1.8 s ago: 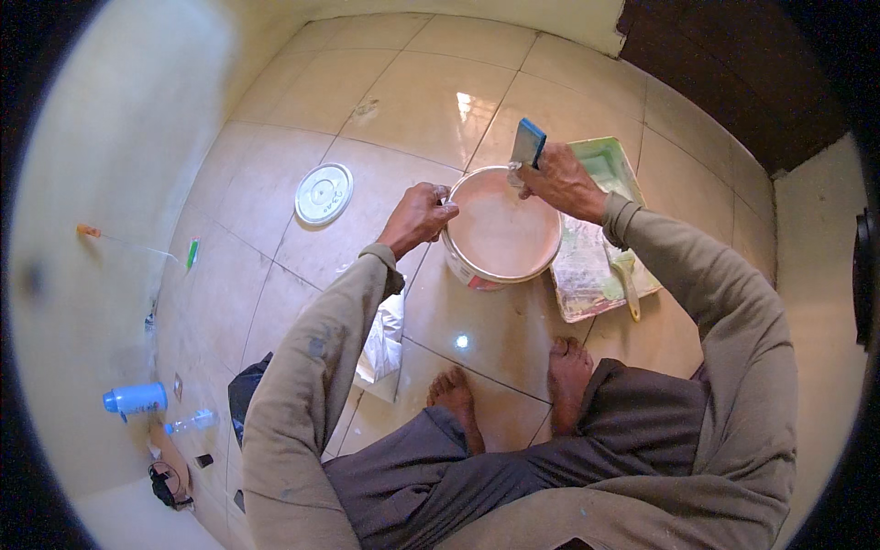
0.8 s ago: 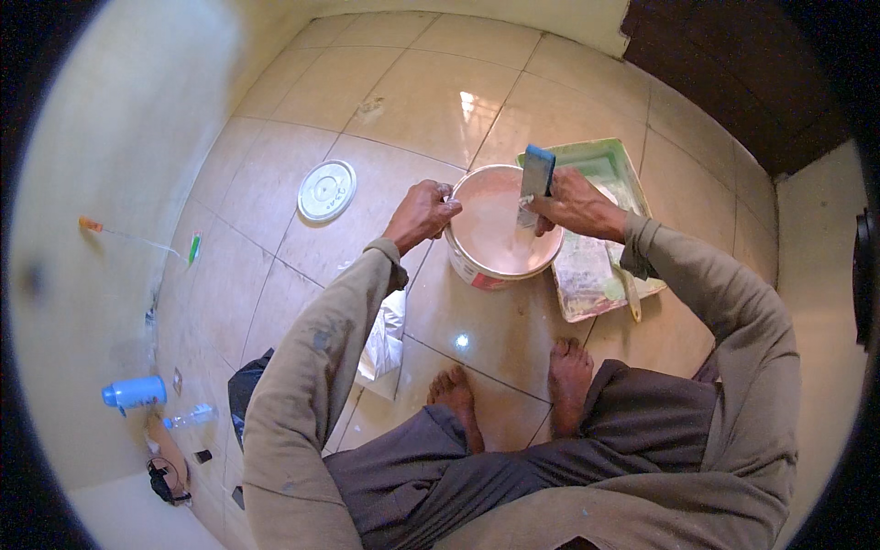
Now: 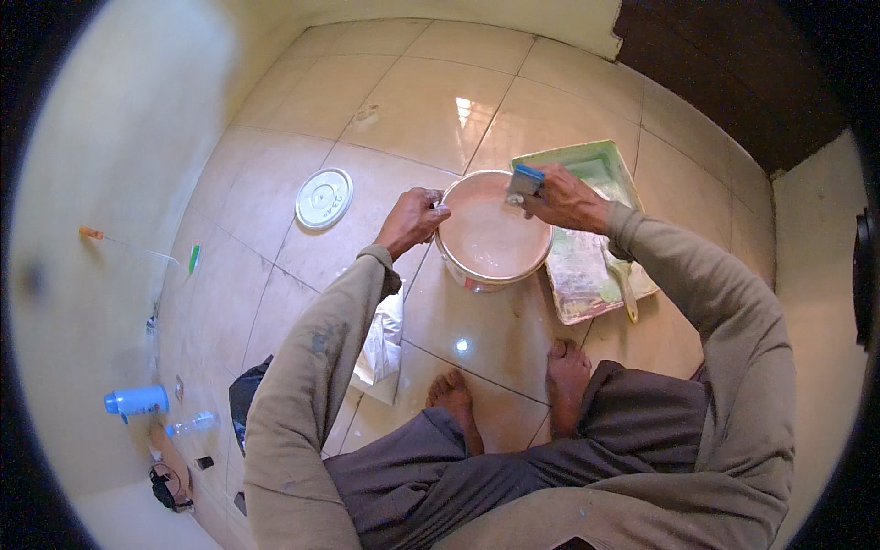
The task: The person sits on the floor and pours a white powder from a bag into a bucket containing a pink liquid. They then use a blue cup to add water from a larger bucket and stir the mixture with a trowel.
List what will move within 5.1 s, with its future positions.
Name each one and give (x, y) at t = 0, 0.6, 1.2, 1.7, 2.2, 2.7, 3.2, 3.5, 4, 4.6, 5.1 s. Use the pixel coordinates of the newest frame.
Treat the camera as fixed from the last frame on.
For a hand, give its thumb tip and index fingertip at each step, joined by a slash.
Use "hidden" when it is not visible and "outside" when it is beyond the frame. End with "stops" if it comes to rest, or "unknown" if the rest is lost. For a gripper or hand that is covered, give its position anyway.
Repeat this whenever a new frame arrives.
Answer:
white and red paint bucket: (494, 231) (496, 231) (486, 232) (488, 231) (484, 230) (483, 230) (484, 230) (486, 230) (485, 230) (489, 227) (473, 229)
flat stirring stick with blue end: (521, 188) (524, 198) (496, 199) (496, 181) (491, 200) (497, 230) (494, 218) (499, 197) (498, 203) (569, 191) (581, 158)
left hand: (446, 209)/(445, 216) (450, 213)/(450, 215) (441, 209)/(447, 201) (442, 207)/(449, 199) (441, 208)/(447, 198) (439, 208)/(447, 199) (440, 209)/(448, 200) (441, 209)/(448, 200) (440, 209)/(448, 206) (451, 205)/(450, 200) (424, 207)/(433, 205)
right hand: (517, 204)/(523, 198) (522, 217)/(519, 209) (499, 214)/(495, 206) (494, 203)/(489, 198) (490, 220)/(486, 214) (502, 242)/(486, 227) (501, 231)/(489, 218) (502, 212)/(497, 202) (503, 212)/(498, 206) (563, 200)/(560, 193) (623, 134)/(609, 134)

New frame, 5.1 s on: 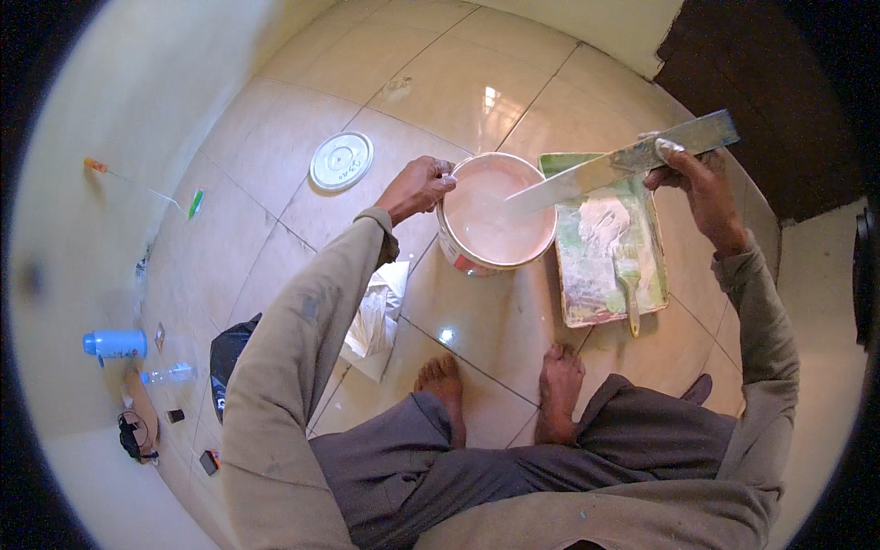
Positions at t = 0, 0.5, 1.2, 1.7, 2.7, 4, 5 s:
white and red paint bucket: (496, 214) (489, 215) (486, 216) (486, 215) (485, 217) (483, 217) (477, 216)
flat stirring stick with blue end: (622, 164) (631, 142) (620, 142) (506, 230) (505, 196) (491, 176) (493, 192)
left hand: (452, 183)/(459, 183) (442, 184)/(452, 181) (437, 187)/(445, 186) (444, 189)/(451, 187) (442, 190)/(450, 187) (439, 189)/(446, 188) (437, 190)/(442, 192)
right hand: (667, 150)/(652, 147) (679, 133)/(666, 116) (653, 141)/(642, 112) (514, 233)/(495, 222) (506, 217)/(501, 203) (497, 195)/(503, 190) (492, 203)/(493, 190)

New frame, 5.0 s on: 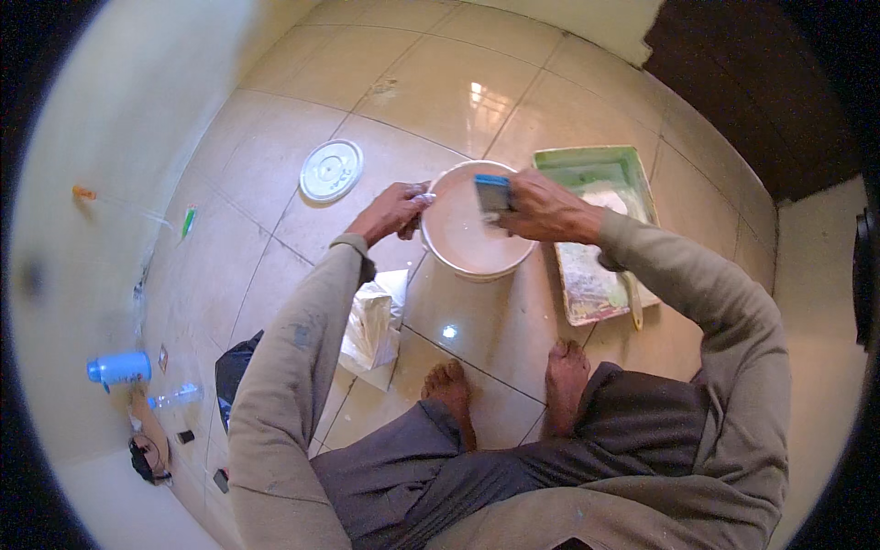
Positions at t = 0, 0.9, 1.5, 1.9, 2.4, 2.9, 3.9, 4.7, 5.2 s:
flat stirring stick with blue end: (492, 199) (474, 179) (489, 208) (477, 194) (479, 165) (500, 196) (476, 227) (464, 220) (479, 178)
right hand: (491, 211)/(492, 197) (486, 196)/(489, 188) (486, 216)/(490, 199) (482, 214)/(488, 203) (490, 190)/(494, 184) (494, 211)/(498, 203) (481, 243)/(478, 233) (470, 232)/(467, 222) (488, 199)/(488, 193)

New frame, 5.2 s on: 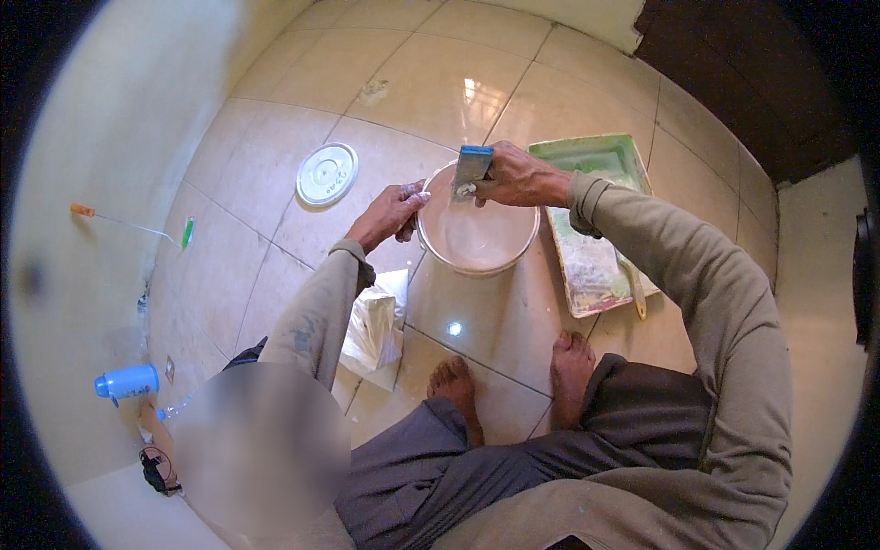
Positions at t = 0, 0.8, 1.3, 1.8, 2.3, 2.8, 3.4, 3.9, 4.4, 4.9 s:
white and red paint bucket: (477, 217) (476, 221) (476, 219) (474, 218) (472, 219) (488, 216) (521, 147) (548, 146) stops
flat stirring stick with blue end: (469, 173) (475, 184) (480, 162) (483, 182) (468, 183) (535, 145) (593, 112) (605, 114) (612, 118) (611, 123)
left hand: (428, 194)/(431, 187) (427, 193)/(432, 186) (427, 194)/(432, 187) (425, 193)/(428, 185) (424, 195)/(429, 186) (437, 201)/(432, 188) (503, 106)/(489, 103) (545, 103)/(528, 98) (584, 119)/(565, 103) (584, 121)/(566, 106)
right hand: (478, 194)/(478, 188) (478, 202)/(485, 200) (484, 183)/(491, 177) (486, 193)/(493, 193) (469, 199)/(471, 195) (534, 155)/(535, 158) (586, 118)/(579, 125) (596, 116)/(586, 119) (599, 121)/(589, 122) (602, 124)/(588, 126)

